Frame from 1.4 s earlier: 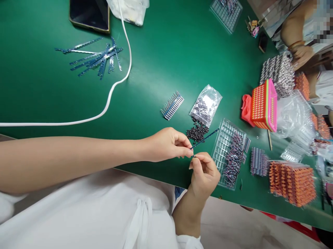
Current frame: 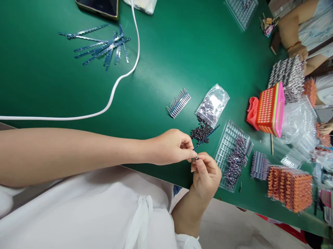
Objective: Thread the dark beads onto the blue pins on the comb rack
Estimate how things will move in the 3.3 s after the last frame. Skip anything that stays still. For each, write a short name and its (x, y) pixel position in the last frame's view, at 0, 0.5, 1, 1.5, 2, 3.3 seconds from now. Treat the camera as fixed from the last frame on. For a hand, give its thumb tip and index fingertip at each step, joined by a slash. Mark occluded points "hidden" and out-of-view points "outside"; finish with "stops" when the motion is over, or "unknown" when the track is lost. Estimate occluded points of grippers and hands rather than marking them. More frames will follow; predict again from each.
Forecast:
thin blue strip: (207, 137) (208, 138) (208, 138) (209, 143) (207, 146) (206, 150)
small dark beaded pin piece: (196, 159) (195, 159) (195, 159) (194, 162) (193, 163) (189, 162)
left hand: (199, 156)/(190, 159) (198, 156)/(190, 159) (196, 156)/(190, 160) (194, 160)/(187, 161) (190, 158)/(186, 164) (189, 159)/(183, 163)
right hand: (199, 160)/(196, 158) (197, 160)/(196, 160) (197, 159)/(197, 159) (196, 163)/(196, 162) (192, 162)/(194, 161) (190, 162)/(190, 161)

